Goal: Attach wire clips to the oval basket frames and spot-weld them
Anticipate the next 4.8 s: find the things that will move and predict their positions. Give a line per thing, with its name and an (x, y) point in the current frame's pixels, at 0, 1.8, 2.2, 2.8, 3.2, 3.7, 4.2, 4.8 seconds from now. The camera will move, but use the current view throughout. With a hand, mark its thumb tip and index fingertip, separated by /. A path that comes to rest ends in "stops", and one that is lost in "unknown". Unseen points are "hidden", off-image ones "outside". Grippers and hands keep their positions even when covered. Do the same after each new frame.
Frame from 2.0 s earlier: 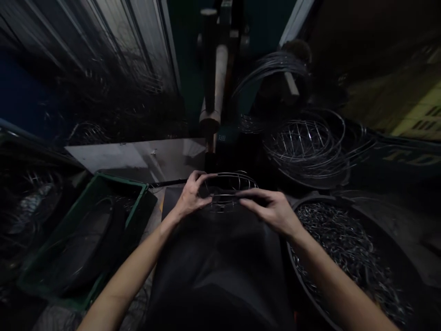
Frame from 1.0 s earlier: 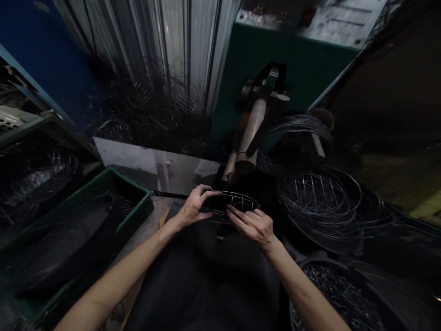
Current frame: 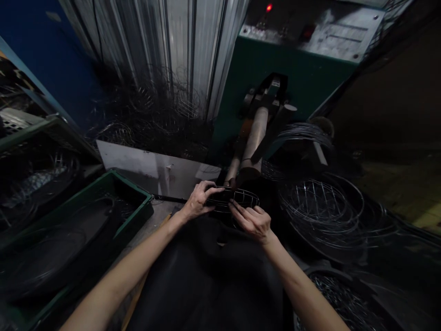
oval wire basket frame: (234, 201) (222, 214) (230, 217) (231, 218) (231, 216) (229, 213) (230, 208) (234, 205)
small wire clip: hidden hidden (268, 276) (228, 215) (231, 211) (229, 212) (228, 207) (231, 204)
left hand: (214, 205)/(223, 188) (200, 211)/(208, 196) (208, 218)/(217, 199) (213, 221)/(223, 201) (215, 218)/(226, 198) (214, 215)/(223, 196) (212, 211)/(222, 194) (215, 210)/(223, 193)

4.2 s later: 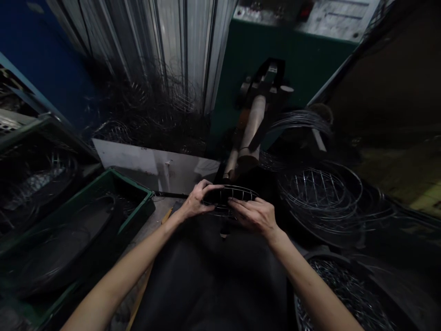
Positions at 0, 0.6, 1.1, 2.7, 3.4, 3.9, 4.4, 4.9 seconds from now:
oval wire basket frame: (231, 200) (235, 198) (235, 193) (228, 211) (232, 209) (228, 201) (231, 203) (234, 227)
small wire clip: (229, 200) (232, 197) (234, 191) hidden hidden hidden hidden hidden
small wire clip: hidden hidden hidden hidden (231, 203) (231, 200) (250, 209) (248, 231)
left hand: (214, 205)/(222, 187) (217, 203)/(223, 186) (218, 198)/(226, 181) (209, 211)/(211, 191) (217, 210)/(222, 192) (213, 205)/(218, 187) (214, 207)/(221, 187) (219, 228)/(227, 209)

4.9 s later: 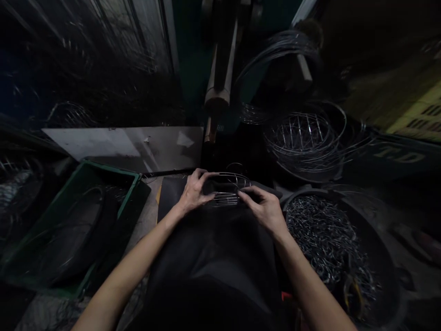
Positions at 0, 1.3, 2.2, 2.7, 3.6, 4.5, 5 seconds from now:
oval wire basket frame: (226, 188) (226, 179) (223, 169) (223, 164) (222, 159) (225, 156) (225, 155)
small wire clip: (239, 189) (229, 179) (222, 169) (222, 163) (222, 159) (225, 157) (226, 156)
left hand: (213, 193)/(217, 175) (215, 187)/(216, 169) (208, 180)/(209, 162) (209, 175)/(209, 157) (208, 169)/(209, 152) (212, 166)/(211, 151) (213, 166)/(211, 150)
right hand: (242, 194)/(240, 193) (228, 178)/(230, 180) (222, 172)/(221, 173) (222, 166)/(222, 167) (222, 162)/(222, 163) (224, 160)/(224, 161) (225, 160)/(225, 161)

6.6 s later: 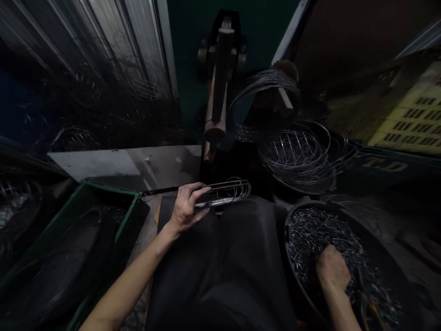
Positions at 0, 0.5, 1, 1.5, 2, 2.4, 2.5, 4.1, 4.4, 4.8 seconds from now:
oval wire basket frame: (222, 194) (223, 215) (222, 199) (223, 197) (220, 188) (223, 183) (223, 180) (216, 205) (202, 209) (216, 206)
small wire clip: hidden hidden hidden (224, 192) (218, 186) (219, 181) (221, 179) hidden hidden hidden
left hand: (207, 205)/(210, 191) (209, 212)/(208, 195) (207, 203)/(206, 184) (212, 199)/(216, 182) (209, 195)/(211, 177) (209, 192)/(210, 172) (210, 191)/(211, 172) (195, 211)/(189, 190) (193, 212)/(188, 195) (197, 209)/(194, 192)
right hand: (319, 249)/(314, 248) (311, 242)/(313, 243) unknown

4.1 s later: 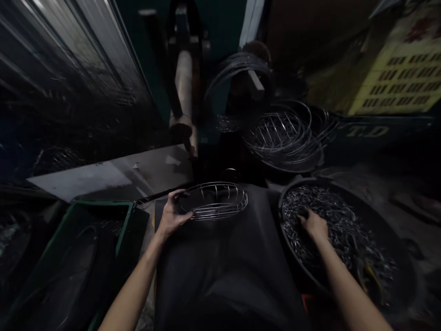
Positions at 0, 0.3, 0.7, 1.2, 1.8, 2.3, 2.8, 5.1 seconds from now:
oval wire basket frame: (213, 200) (200, 207) (212, 202) (218, 190) (215, 187) (213, 182) (213, 179) (210, 199)
small wire clip: hidden hidden hidden (229, 192) (213, 183) (209, 178) (208, 178) hidden
left hand: (193, 210)/(183, 190) (192, 212)/(184, 196) (193, 208)/(187, 192) (205, 196)/(204, 179) (206, 195)/(202, 177) (203, 189)/(198, 173) (202, 186)/(196, 171) (192, 205)/(184, 188)

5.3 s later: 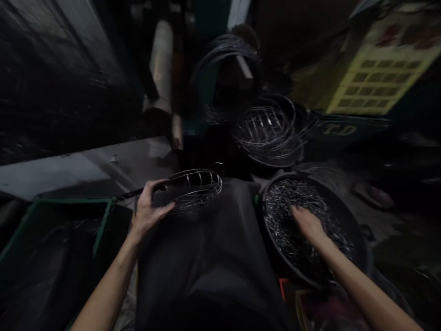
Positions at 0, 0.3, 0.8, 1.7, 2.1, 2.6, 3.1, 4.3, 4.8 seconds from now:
oval wire basket frame: (189, 190) (184, 190) (189, 188) (201, 186) (201, 179) (198, 168) (196, 162) (197, 195) (196, 192)
small wire clip: hidden hidden (262, 220) (197, 186) (195, 180) (192, 168) (192, 162) hidden hidden
right hand: (283, 209)/(281, 209) (297, 210)/(299, 208) (258, 222)/(252, 217) (204, 191)/(197, 188) (205, 184)/(195, 183) (201, 173)/(192, 172) (202, 169)/(192, 168) (271, 206)/(274, 212) (271, 206)/(274, 210)

